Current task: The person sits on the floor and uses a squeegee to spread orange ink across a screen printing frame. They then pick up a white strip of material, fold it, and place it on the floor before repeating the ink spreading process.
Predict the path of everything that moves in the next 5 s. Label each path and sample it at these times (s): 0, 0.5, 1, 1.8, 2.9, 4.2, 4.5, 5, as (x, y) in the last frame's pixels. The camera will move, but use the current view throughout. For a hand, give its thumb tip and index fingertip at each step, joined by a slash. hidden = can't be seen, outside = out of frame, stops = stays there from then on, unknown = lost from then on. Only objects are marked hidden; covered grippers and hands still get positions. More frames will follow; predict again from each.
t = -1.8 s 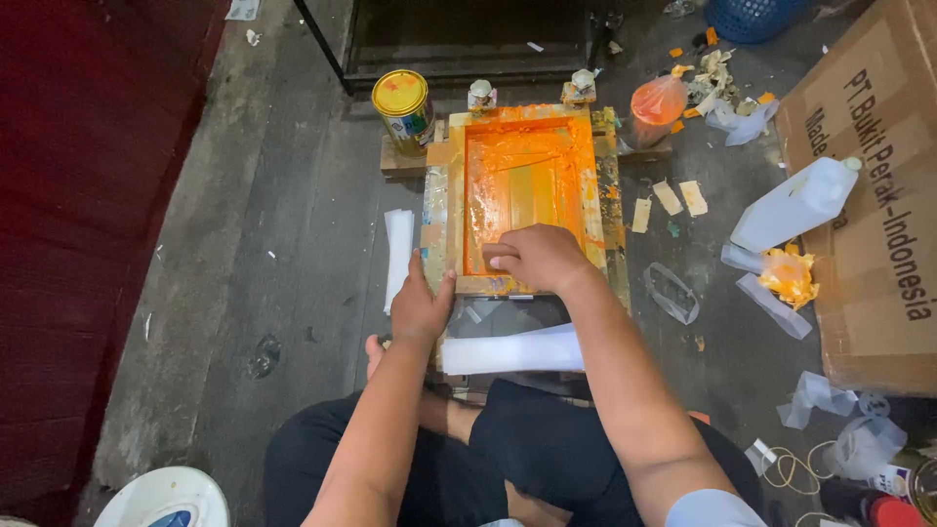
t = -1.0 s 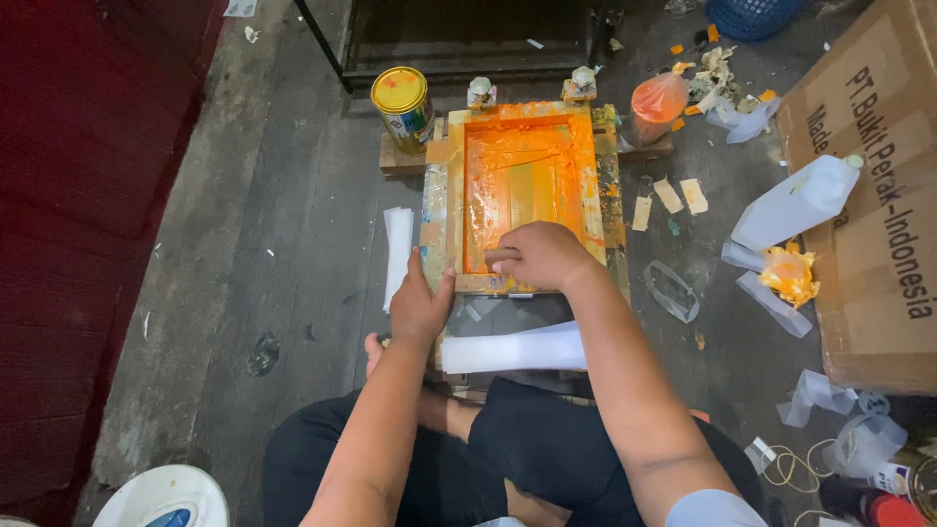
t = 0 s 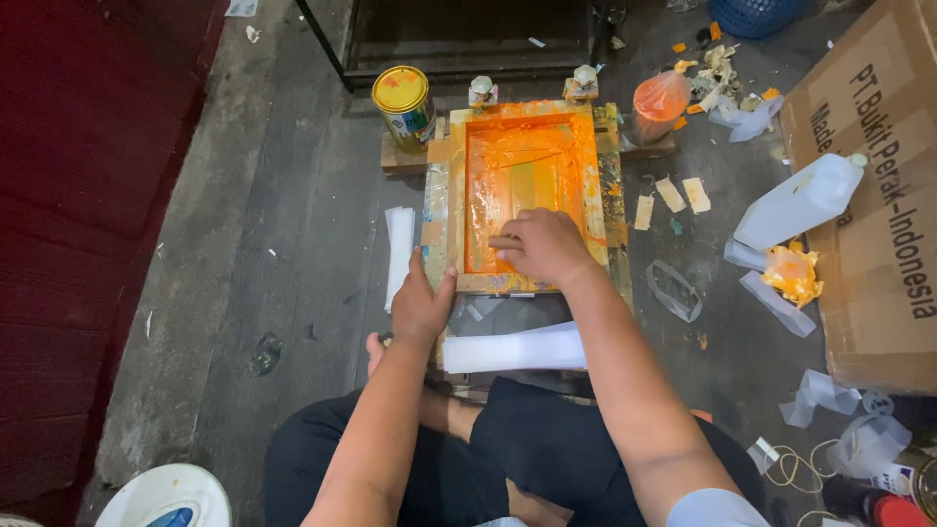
right hand: (501, 252)/(504, 243) (492, 260)/(500, 260) (507, 229)/(505, 224) (498, 253)/(500, 256) (507, 232)/(505, 228) (504, 267)/(500, 260) (505, 254)/(503, 250) (505, 251)/(500, 245)

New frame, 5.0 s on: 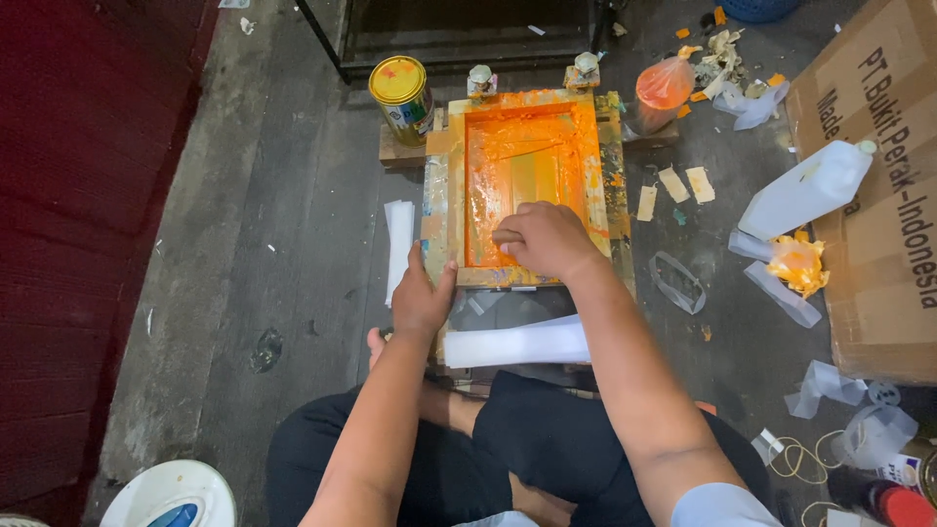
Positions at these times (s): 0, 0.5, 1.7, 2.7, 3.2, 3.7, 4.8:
wooden squeegee: (511, 237) (509, 251) (513, 233) (533, 227) (577, 216) (584, 230) (580, 261)
right hand: (505, 245)/(500, 238) (502, 264)/(498, 254) (509, 240)/(503, 234) (527, 236)/(519, 228) (577, 224)/(564, 217) (587, 252)/(566, 227) (568, 292)/(561, 249)

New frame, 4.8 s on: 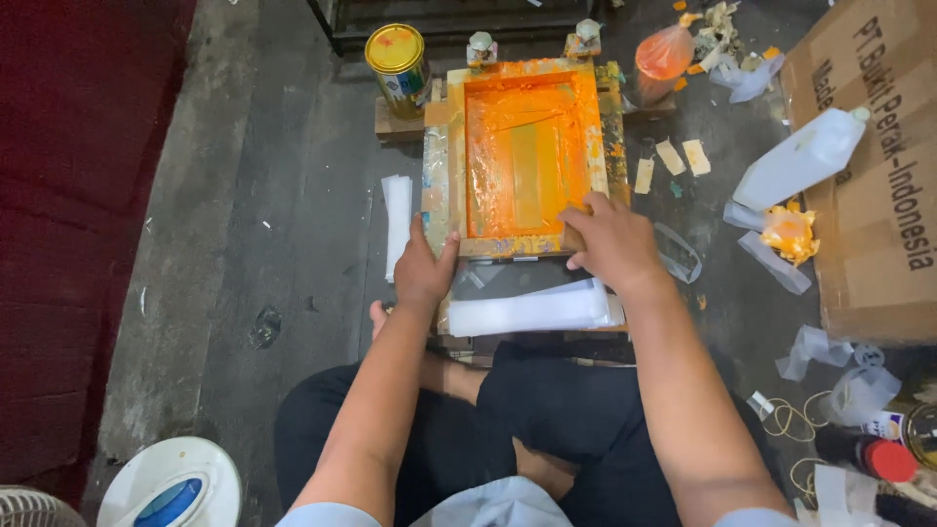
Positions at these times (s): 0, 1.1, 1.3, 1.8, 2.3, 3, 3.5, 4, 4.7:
wooden squeegee: (581, 231) (594, 217) (603, 201) (614, 161) (619, 142) (614, 145) (615, 149) (611, 153) (616, 178)
orange-inked screen printing frame: (526, 157) (526, 152) (524, 147) (527, 131) (529, 124) (527, 126) (528, 126) (526, 128) (522, 143)
translucent white strip: hidden (535, 225) (535, 225) (535, 225) (535, 225) (517, 220) (516, 219) (533, 202) (519, 178)
left hand: (456, 233)/(419, 219) (420, 231)/(401, 221) (426, 235)/(405, 221) (491, 266)/(487, 240) (515, 277)/(516, 249) (505, 277)/(513, 260) (499, 268)/(499, 268) (503, 280)/(512, 279) (483, 266)/(489, 265)
right hand: (570, 263)/(562, 220) (563, 253)/(561, 213) (565, 245)/(565, 207) (571, 209)/(575, 181) (571, 190)/(580, 166) (571, 193)/(581, 168) (568, 198)/(579, 172) (566, 200)/(578, 176) (566, 236)/(565, 192)

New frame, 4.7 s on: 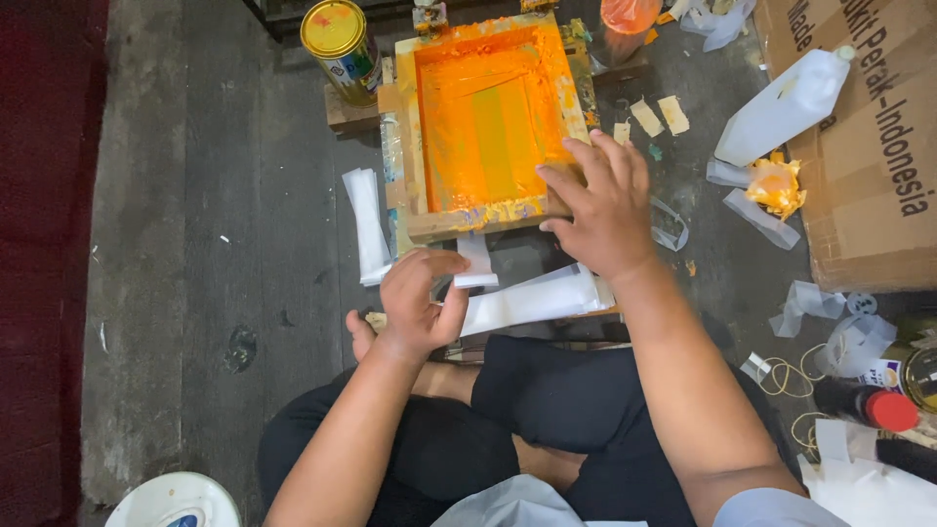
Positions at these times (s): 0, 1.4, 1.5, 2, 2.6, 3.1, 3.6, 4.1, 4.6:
wooden squeegee: (597, 157) (547, 194) stops
translucent white strip: (473, 256) (357, 223) (366, 219) (406, 217) (413, 201) (434, 191) (444, 207) (451, 238) (455, 256)
left hand: (461, 273)/(467, 271) (428, 257)/(434, 267) (437, 256)/(440, 269) (452, 261)/(461, 268) (483, 256)/(467, 275) (489, 280)/(472, 292) (497, 296)/(486, 301) (500, 324)/(505, 320) (498, 342)/(496, 337)
right hand: (548, 221)/(542, 175) (515, 226)/(497, 235) (497, 231)/(474, 245) (479, 248)/(482, 254) (483, 234)/(486, 237) (490, 225)/(496, 233) (494, 210)/(499, 224) stops

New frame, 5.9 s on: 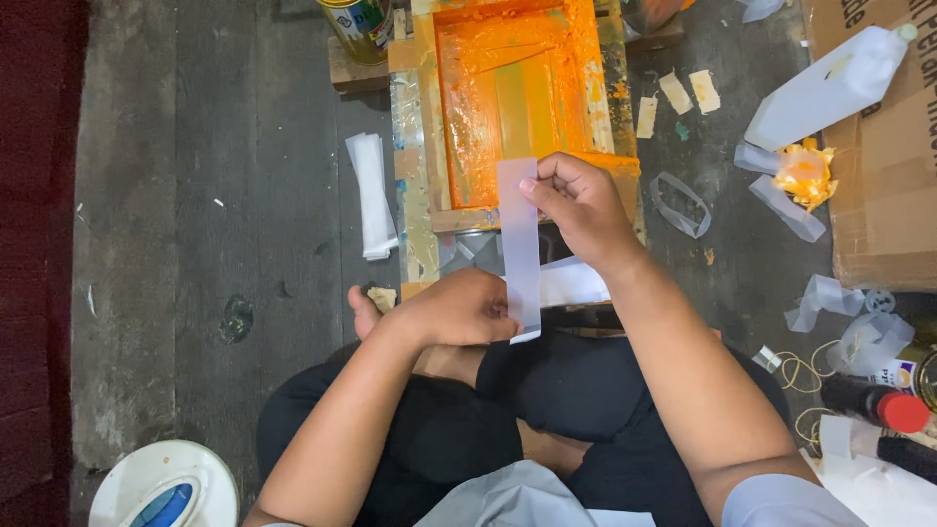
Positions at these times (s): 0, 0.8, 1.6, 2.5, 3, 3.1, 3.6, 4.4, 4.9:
translucent white strip: (520, 249) (533, 219) (544, 214) (550, 201) (558, 193) (557, 194) (548, 199) (547, 197) (542, 193)
left hand: (517, 324)/(509, 319) (522, 300)/(528, 303) (523, 281)/(533, 271) (514, 268)/(510, 269) (514, 276)/(512, 284) (507, 276)/(511, 285) (490, 276)/(499, 285) stops
right hand: (527, 182)/(526, 193) (555, 159)/(548, 169) (572, 148)/(560, 149) (601, 142)/(564, 143) (594, 137)/(574, 151) (594, 138)/(577, 151) (594, 139)/(584, 156) (592, 137)/(581, 153) (563, 153)/(555, 159)

